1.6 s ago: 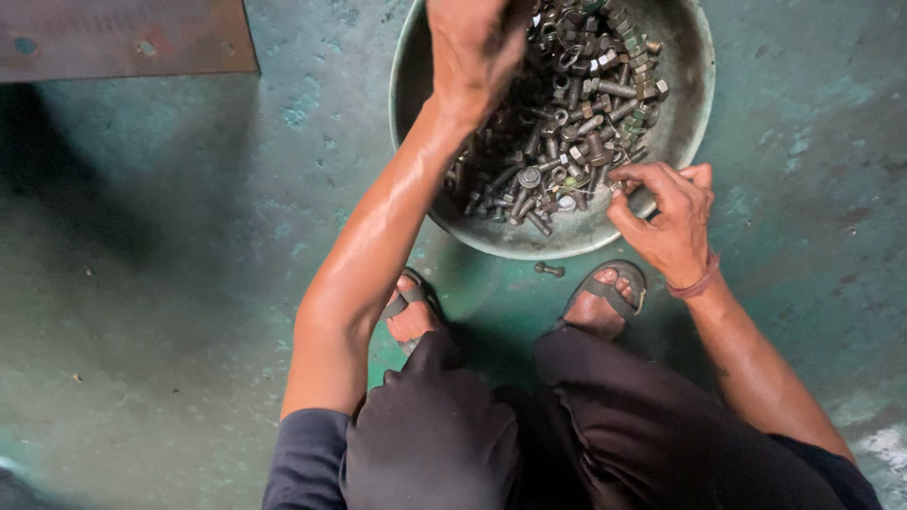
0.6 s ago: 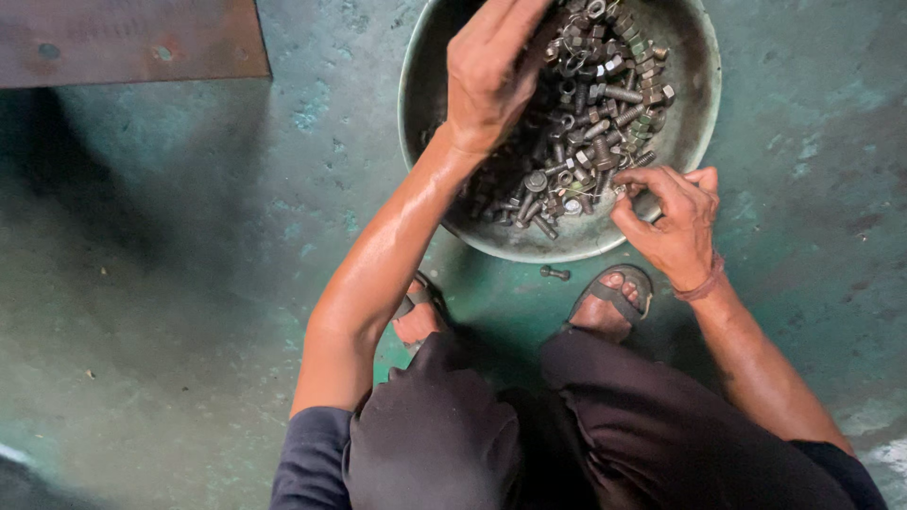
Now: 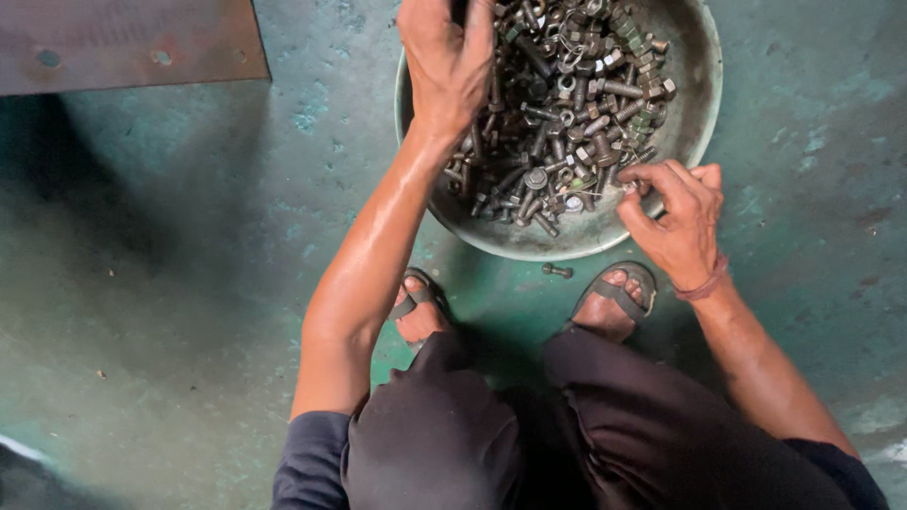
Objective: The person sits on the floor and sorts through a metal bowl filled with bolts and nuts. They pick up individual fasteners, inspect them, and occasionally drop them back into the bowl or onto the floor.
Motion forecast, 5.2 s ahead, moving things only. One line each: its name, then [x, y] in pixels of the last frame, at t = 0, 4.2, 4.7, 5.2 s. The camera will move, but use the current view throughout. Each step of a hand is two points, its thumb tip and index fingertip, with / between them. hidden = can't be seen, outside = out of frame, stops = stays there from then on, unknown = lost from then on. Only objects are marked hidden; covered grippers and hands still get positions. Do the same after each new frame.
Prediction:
right hand: [628, 194]/[625, 181] outside [733, 78]/[751, 100] [491, 229]/[503, 205]

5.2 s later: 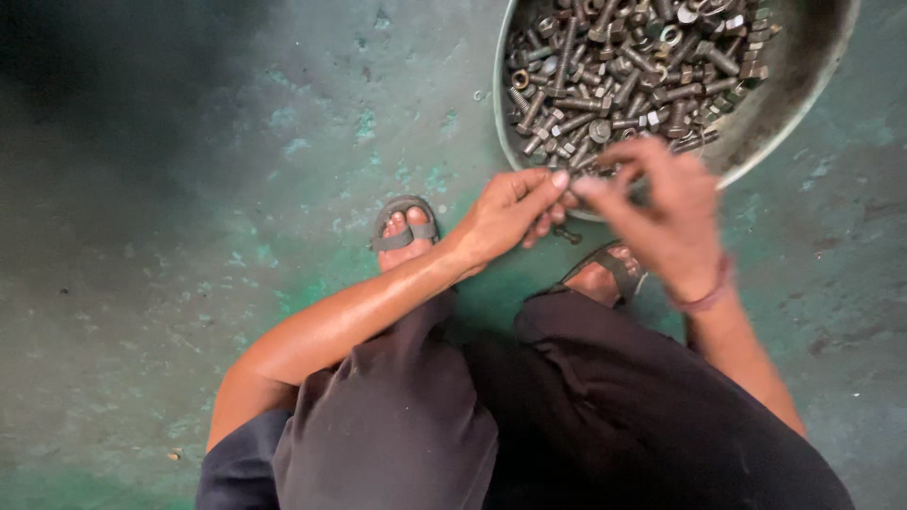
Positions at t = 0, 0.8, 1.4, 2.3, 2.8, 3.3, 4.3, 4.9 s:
dark threaded bolt: hidden hidden hidden [732, 110] [759, 148] [748, 154] [680, 98] [675, 97]
left hand: [559, 179]/[568, 206] [560, 205]/[551, 195] [551, 210]/[546, 201] [544, 123]/[537, 116] [571, 116]/[572, 112] [618, 118]/[610, 115] [575, 101]/[566, 92] [566, 92]/[561, 92]
right hand: [584, 185]/[608, 163] [603, 39]/[617, 22] [588, 19]/outside [747, 129]/[749, 124] [774, 168]/[779, 168] [758, 168]/[768, 166] [684, 125]/[711, 104] [696, 106]/[708, 89]

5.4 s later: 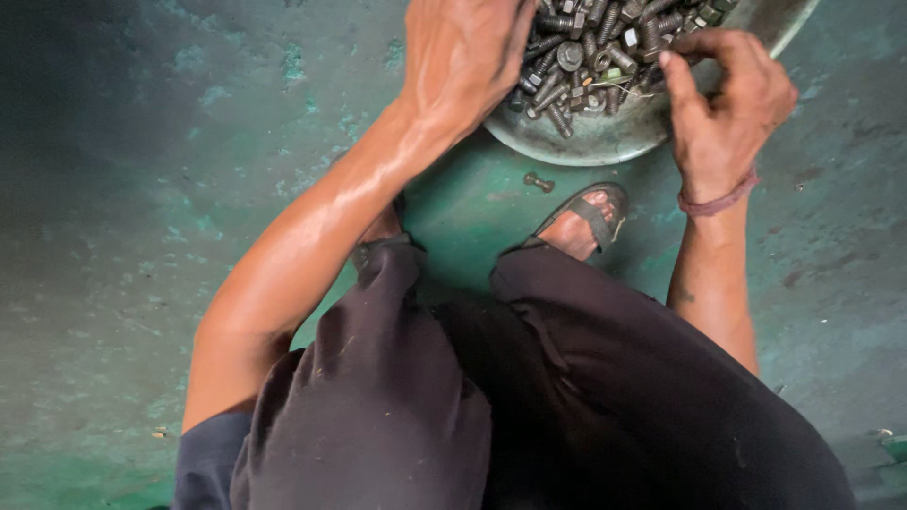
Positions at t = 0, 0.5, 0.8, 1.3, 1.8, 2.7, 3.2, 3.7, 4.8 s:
steel hex-head bolt: hidden [467, 56] [456, 35] [462, 40] [459, 46] [460, 43] [461, 45] [456, 44] [462, 50]
right hand: [680, 71]/[689, 58] [619, 41]/[651, 15] [647, 23]/[669, 0] [537, 88]/[553, 57] [542, 54]/[553, 25] [510, 81]/[524, 27] [515, 77]/[548, 38] [565, 16]/outside [491, 50]/[507, 28]

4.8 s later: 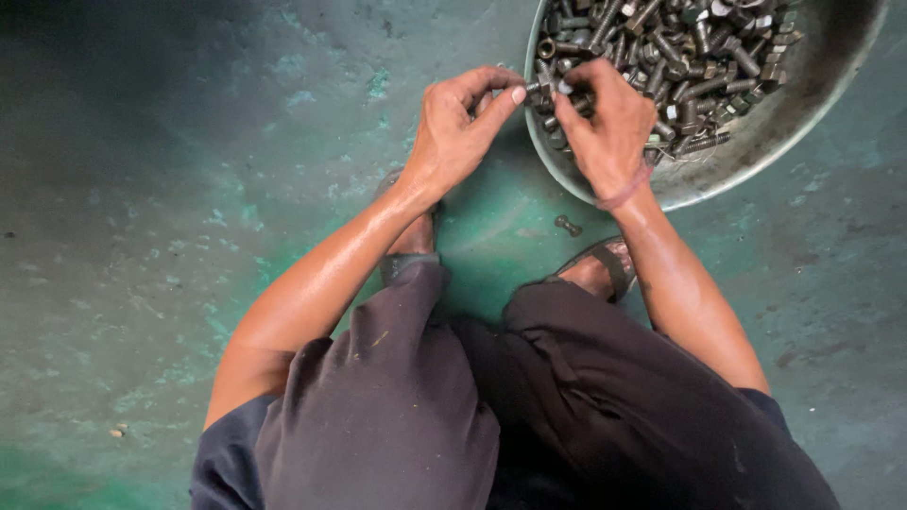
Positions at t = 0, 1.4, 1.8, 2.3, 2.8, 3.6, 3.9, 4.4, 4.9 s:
steel hex-head bolt: [537, 88] [647, 144] [647, 144] [649, 140] [649, 144] [611, 169] [615, 163] [635, 167] [615, 182]
greenish hex nut: hidden hidden hidden hidden hidden hidden hidden [588, 148] [585, 175]
left hand: [519, 93]/[518, 86] [569, 97]/[563, 98] [568, 101]/[559, 107] [569, 103]/[556, 113] [569, 101]/[556, 111] [598, 166]/[615, 144] [598, 166]/[604, 144] [583, 152]/[605, 140] [581, 183]/[611, 159]
right hand: [559, 93]/[578, 77] [637, 151]/[667, 141] [635, 149]/[672, 145] [653, 154]/[681, 130] [655, 152]/[684, 131] [594, 179]/[626, 157] [615, 179]/[645, 156] [640, 182]/[668, 160] [625, 195]/[649, 175]

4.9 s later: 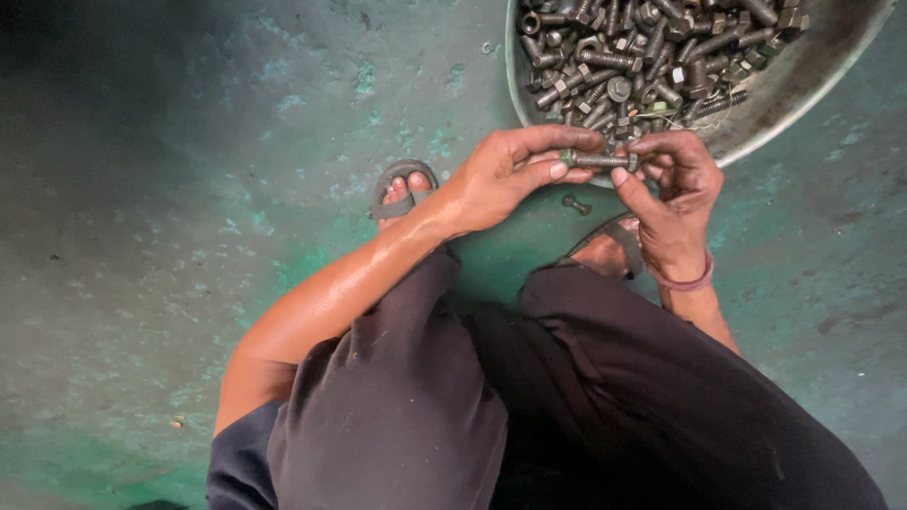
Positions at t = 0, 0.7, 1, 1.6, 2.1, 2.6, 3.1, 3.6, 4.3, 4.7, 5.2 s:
steel hex-head bolt: [602, 162] [590, 174] [583, 179] [594, 188] [591, 191] [595, 197] [597, 194] [558, 198] [562, 206] stops
greenish hex nut: [568, 157] [564, 166] [567, 170] [571, 175] [575, 179] [585, 184] [584, 188] [567, 194] [550, 200] [552, 199] [545, 192]
left hand: [565, 167]/[595, 137] [559, 165]/[592, 147] [562, 170]/[593, 154] [585, 194]/[575, 190] [569, 203]/[576, 181] [580, 209]/[593, 167] [580, 203]/[598, 167] [550, 180]/[541, 205] [552, 193]/[567, 197] [550, 199]/[565, 195] [547, 197]/[561, 187]
right hand: [615, 174]/[639, 149] [598, 189]/[618, 165] [600, 186]/[599, 184] [611, 184]/[604, 197] [612, 183]/[595, 206] [613, 185]/[594, 202] [616, 186]/[593, 196] [571, 217]/[588, 198] [557, 224]/[572, 198] [563, 221]/[579, 195] [571, 217]/[584, 190]

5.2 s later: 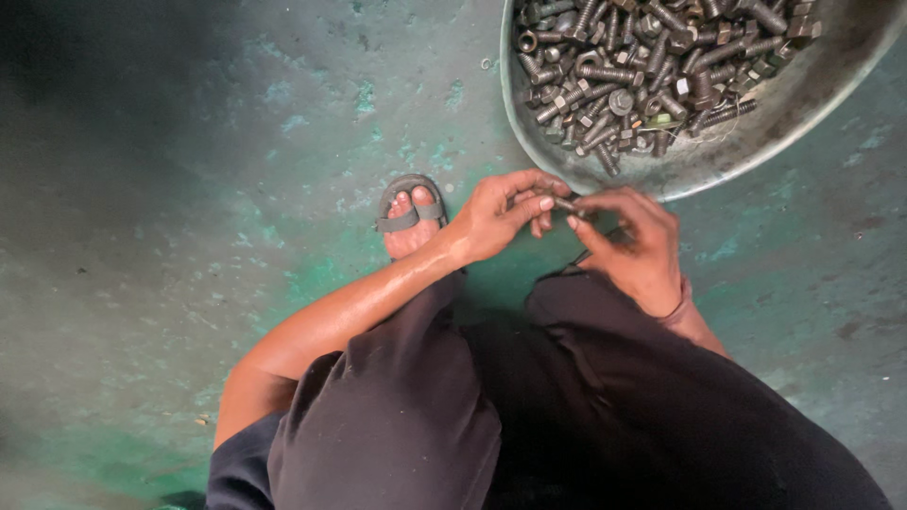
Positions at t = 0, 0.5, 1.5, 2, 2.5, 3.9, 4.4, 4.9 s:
steel hex-head bolt: [568, 207] [568, 202] [622, 180] [618, 186] [628, 166] [640, 165] [652, 165] [650, 163]
left hand: [550, 204]/[565, 193] [551, 202]/[565, 193] [528, 130]/[546, 163] unknown
right hand: [575, 223]/[587, 195] [576, 221]/[584, 196] [604, 187]/[620, 172] [600, 199]/[619, 184] [610, 186]/[635, 169] [626, 190]/[656, 179] [636, 194]/[665, 190] [636, 189]/[666, 186]

